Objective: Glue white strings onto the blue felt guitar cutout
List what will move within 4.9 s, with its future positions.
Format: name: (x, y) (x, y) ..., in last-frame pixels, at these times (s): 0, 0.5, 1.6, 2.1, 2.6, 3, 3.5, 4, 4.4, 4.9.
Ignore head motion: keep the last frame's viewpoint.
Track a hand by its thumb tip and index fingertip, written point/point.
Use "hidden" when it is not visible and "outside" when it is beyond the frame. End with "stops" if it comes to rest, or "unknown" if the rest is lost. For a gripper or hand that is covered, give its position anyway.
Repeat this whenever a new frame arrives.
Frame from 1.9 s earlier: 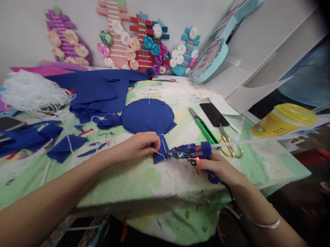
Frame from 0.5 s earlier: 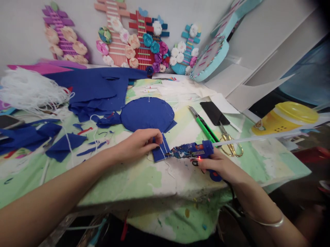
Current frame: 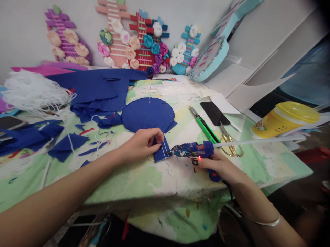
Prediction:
blue hot glue gun: (197, 150) (196, 152) (201, 154) (205, 152) (205, 152) (206, 152) (208, 151) (229, 139) (235, 132) (239, 138)
blue felt guitar cutout: (149, 118) (149, 118) (149, 118) (149, 118) (149, 118) (148, 118) (147, 117) (148, 114) (149, 104) (152, 63)
white string: (163, 152) (163, 152) (164, 153) (164, 153) (164, 152) (164, 152) (164, 151) (164, 151) (169, 124) (170, 92)
left hand: (159, 145)/(162, 144) (158, 145)/(161, 144) (162, 145)/(160, 144) (163, 150)/(159, 145) (161, 146)/(158, 144) (161, 145)/(158, 143) (147, 144)/(158, 140) (153, 138)/(169, 138) (153, 122)/(171, 119) (156, 66)/(160, 78)
right hand: (195, 162)/(196, 167) (193, 163)/(192, 168) (199, 166)/(196, 170) (201, 164)/(199, 168) (201, 164)/(198, 168) (202, 164)/(199, 169) (204, 161)/(200, 167) (223, 149)/(227, 147) (231, 136)/(235, 134) (183, 96)/(181, 88)

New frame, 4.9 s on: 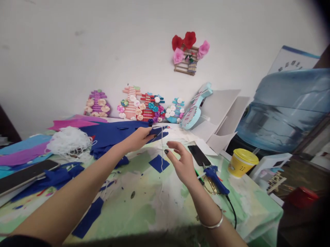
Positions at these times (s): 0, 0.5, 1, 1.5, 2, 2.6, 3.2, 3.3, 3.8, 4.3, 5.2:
blue felt guitar cutout: (154, 132) (150, 132) (153, 148) (160, 183) (159, 190) (159, 189) (160, 189) (160, 190) (160, 190) (160, 190) (158, 175)
white string: (162, 148) (169, 163) (168, 138) (168, 177) (163, 186) (163, 188) (164, 190) (164, 191) (164, 189) (164, 190) (162, 178)
left hand: (156, 135)/(157, 138) (147, 138)/(163, 132) (160, 123)/(162, 124) (159, 143)/(163, 143) (158, 150)/(163, 152) (158, 153)/(157, 157) (158, 237)/outside (162, 244)/outside (169, 237)/(158, 223) (172, 234)/(162, 219) (162, 199)/(157, 186)
right hand: (168, 150)/(168, 145) (171, 146)/(166, 152) (176, 160)/(173, 169) (179, 221)/(171, 235) (171, 232)/(163, 246) (168, 231)/(161, 243) (166, 233)/(158, 245) (165, 236)/outside (168, 240)/outside (167, 242)/outside (186, 208)/(185, 194)

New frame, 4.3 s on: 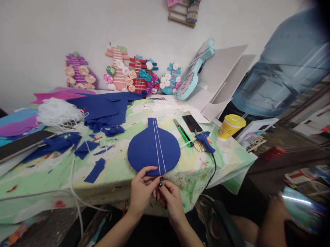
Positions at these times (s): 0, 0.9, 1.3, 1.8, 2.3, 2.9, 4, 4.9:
blue hot glue gun: (204, 139) (204, 139) (204, 139) (204, 138) (205, 136) (192, 79) (190, 87) (190, 89)
blue felt guitar cutout: (154, 149) (149, 135) (156, 108) (151, 93) (151, 87) (155, 87) stops
white string: (157, 149) (151, 136) (151, 106) (153, 80) (151, 79) (152, 81) (149, 82) (149, 81)
left hand: (163, 176)/(156, 169) (153, 152)/(148, 144) (157, 100)/(152, 91) (154, 74)/(153, 69) (154, 71)/(153, 68) (154, 75)/(156, 72) stops
right hand: (159, 181)/(156, 194) (174, 158)/(174, 149) (194, 130)/(193, 124) (204, 143)/(210, 140) (206, 140)/(207, 142) (184, 86)/(178, 93) (181, 93)/(184, 107) (180, 93)/(178, 102)

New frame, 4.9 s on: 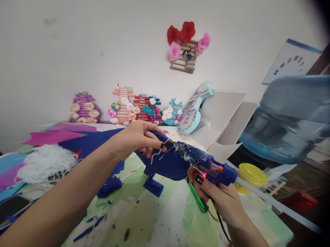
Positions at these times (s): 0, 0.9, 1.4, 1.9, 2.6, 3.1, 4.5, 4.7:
blue hot glue gun: (207, 165) (206, 164) (206, 165) (206, 165) (206, 164) (209, 163) (206, 157) (206, 156)
white string: (157, 152) (158, 153) (159, 152) (159, 152) (159, 152) (160, 152) (163, 149) (164, 149)
left hand: (163, 147)/(166, 140) (163, 146)/(166, 140) (161, 146)/(166, 140) (160, 148)/(167, 139) (160, 148)/(166, 139) (160, 148)/(167, 139) (168, 142)/(163, 128) (169, 143)/(163, 131)
right hand: (197, 175)/(193, 177) (198, 175)/(198, 188) (197, 177)/(194, 181) unknown

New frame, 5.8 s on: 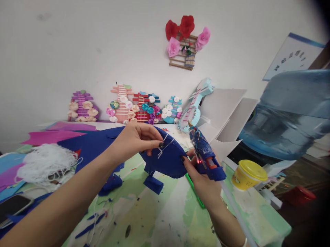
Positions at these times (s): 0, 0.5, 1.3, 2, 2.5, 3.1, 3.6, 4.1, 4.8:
blue hot glue gun: (205, 152) (204, 152) (204, 152) (204, 151) (203, 149) (202, 159) (177, 180) (167, 212) (172, 218)
white string: (161, 147) (156, 147) (161, 144) (158, 147) (164, 136) (165, 133) (164, 133) (164, 137) (165, 138)
left hand: (163, 143)/(161, 142) (162, 140)/(163, 140) (166, 133)/(166, 134) (162, 143)/(164, 143) (160, 138)/(157, 141) (161, 140)/(158, 142) (160, 140)/(157, 142) (159, 143)/(157, 145) (159, 146)/(157, 148)
right hand: (184, 158)/(190, 155) (185, 157)/(191, 155) (185, 157)/(191, 154) (185, 157)/(190, 154) (185, 155)/(191, 152) (187, 159)/(190, 157) (170, 192)/(175, 182) (161, 224)/(167, 216) (174, 221)/(167, 203)

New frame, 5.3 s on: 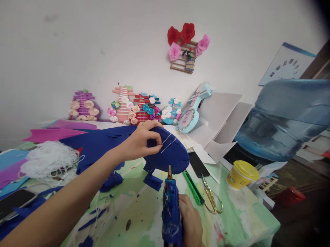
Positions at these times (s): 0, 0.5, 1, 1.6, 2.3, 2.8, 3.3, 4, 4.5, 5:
blue hot glue gun: (171, 211) (172, 212) (173, 213) (171, 215) (179, 169) (178, 166) (178, 167) (176, 171) (167, 205) (169, 211)
right hand: (172, 215)/(166, 198) (172, 218)/(166, 197) (169, 215)/(166, 197) (169, 216)/(165, 200) (178, 175)/(178, 175) (176, 174)/(176, 174) (176, 175)/(178, 180) (172, 183)/(172, 177) (162, 217)/(163, 206) (166, 215)/(162, 206)

